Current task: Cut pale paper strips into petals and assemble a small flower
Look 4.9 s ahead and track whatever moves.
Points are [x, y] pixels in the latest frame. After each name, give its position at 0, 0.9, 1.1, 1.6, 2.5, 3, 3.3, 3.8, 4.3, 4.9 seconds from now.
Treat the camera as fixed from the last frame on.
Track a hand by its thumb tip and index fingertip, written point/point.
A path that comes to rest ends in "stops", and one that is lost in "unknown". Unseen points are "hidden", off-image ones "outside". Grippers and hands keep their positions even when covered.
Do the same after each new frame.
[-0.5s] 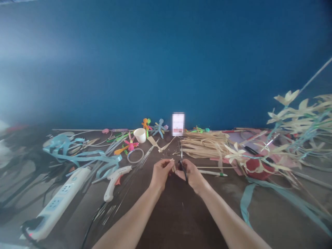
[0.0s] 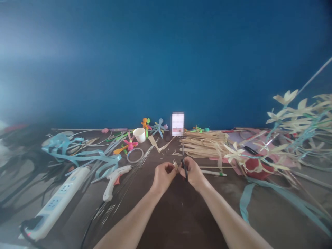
black-handled scissors: [184, 165] [182, 176] [182, 175] [182, 175] [181, 174] [180, 174] [181, 174] [180, 172] stops
small pale paper petal piece: [176, 166] [164, 157] [165, 157] [165, 157] [167, 158] [166, 158] [166, 158] [166, 158] [166, 158] [156, 156]
left hand: [177, 169]/[176, 171] [164, 159]/[166, 161] [164, 159]/[166, 161] [165, 160]/[166, 161] [166, 160]/[166, 161] [165, 159]/[163, 161] [166, 159]/[164, 160] [168, 161]/[167, 163] [167, 161]/[166, 162] [161, 158]/[161, 158]
right hand: [178, 169]/[182, 166] [178, 180]/[187, 179] [179, 180]/[188, 179] [181, 179]/[190, 178] [179, 180]/[188, 180] [178, 180]/[186, 181] [176, 179]/[186, 181] [177, 177]/[185, 181] [177, 175]/[185, 180] [178, 174]/[186, 178]

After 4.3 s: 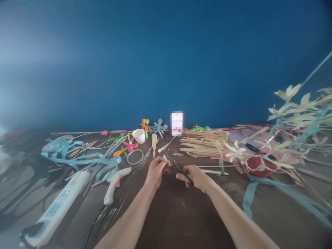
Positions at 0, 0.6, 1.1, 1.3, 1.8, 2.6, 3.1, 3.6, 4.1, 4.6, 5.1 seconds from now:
small pale paper petal piece: [166, 160] [155, 157] [166, 160] [165, 160] [167, 162] [176, 171] [175, 166] [166, 161] stops
left hand: [167, 162]/[166, 164] [160, 159]/[160, 160] [166, 162]/[166, 163] [166, 162]/[165, 162] [168, 163]/[168, 161] [175, 169]/[175, 170] [176, 169]/[176, 169] [168, 164]/[166, 164] stops
right hand: [178, 176]/[185, 181] [179, 176]/[187, 179] [177, 180]/[185, 178] [177, 180]/[185, 178] [178, 174]/[184, 176] [177, 174]/[181, 168] [178, 172]/[183, 169] [175, 181]/[184, 177] [176, 179]/[185, 177] stops

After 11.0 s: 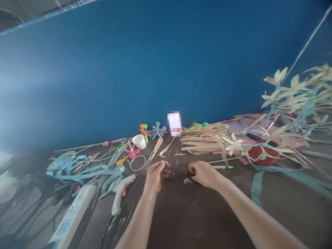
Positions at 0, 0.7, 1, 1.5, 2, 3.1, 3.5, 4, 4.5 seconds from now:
left hand: [165, 164]/[167, 164] [166, 164]/[169, 167] [166, 164]/[169, 167] [168, 165]/[171, 169] stops

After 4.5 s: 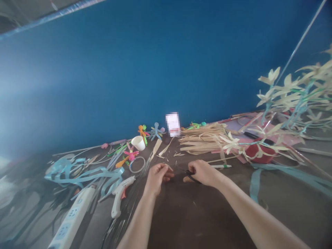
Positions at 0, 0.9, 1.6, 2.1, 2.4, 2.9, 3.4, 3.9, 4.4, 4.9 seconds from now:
black-handled scissors: [187, 173] [185, 173] [185, 173] [185, 173] [185, 173] [186, 173] [185, 172] [187, 170] [195, 155] [194, 154]
left hand: [168, 166]/[171, 170] [169, 167]/[170, 169] [168, 166]/[171, 169] [168, 166]/[170, 169] [168, 165]/[170, 169] [168, 167]/[171, 170] [169, 167]/[171, 170] [173, 170]/[174, 167] [167, 165]/[167, 163] [176, 154]/[180, 154]
right hand: [186, 181]/[195, 176] [185, 183]/[193, 177] [185, 181]/[193, 177] [184, 182]/[193, 176] [185, 182]/[193, 176] [187, 184]/[196, 176] [186, 181]/[194, 176] [182, 174]/[188, 171] [190, 158]/[194, 159] [191, 157]/[195, 159]

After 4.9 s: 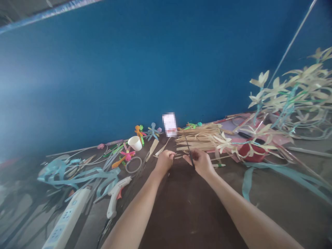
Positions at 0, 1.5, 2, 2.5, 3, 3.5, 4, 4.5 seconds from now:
black-handled scissors: [190, 154] [182, 170] [183, 169] [192, 175] stops
narrow pale paper piece: [157, 156] [166, 159] [166, 159] [171, 161] [173, 162] stops
left hand: [173, 154]/[176, 154] [169, 163]/[170, 162] [169, 164]/[168, 162] [175, 164]/[176, 160] stops
right hand: [187, 156]/[191, 159] [179, 175]/[186, 173] [180, 176]/[189, 173] [191, 179]/[199, 178] [189, 181]/[197, 180] stops

